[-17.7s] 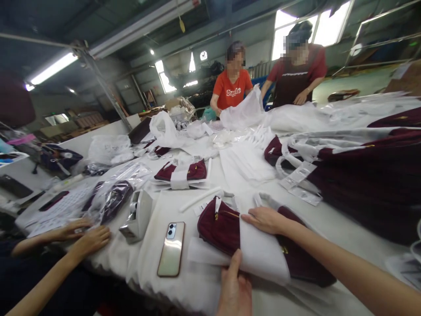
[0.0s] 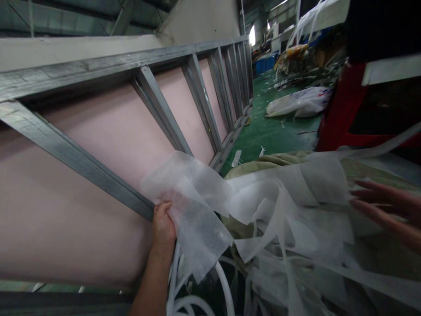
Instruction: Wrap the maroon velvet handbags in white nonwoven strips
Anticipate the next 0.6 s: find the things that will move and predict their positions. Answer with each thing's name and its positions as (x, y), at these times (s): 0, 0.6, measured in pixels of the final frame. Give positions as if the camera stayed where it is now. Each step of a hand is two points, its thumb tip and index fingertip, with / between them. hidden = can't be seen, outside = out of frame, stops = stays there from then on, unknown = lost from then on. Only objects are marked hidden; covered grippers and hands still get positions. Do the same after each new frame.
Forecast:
white nonwoven strips: (191, 206) (256, 198)
left hand: (171, 202)/(166, 194) (212, 222)/(216, 219)

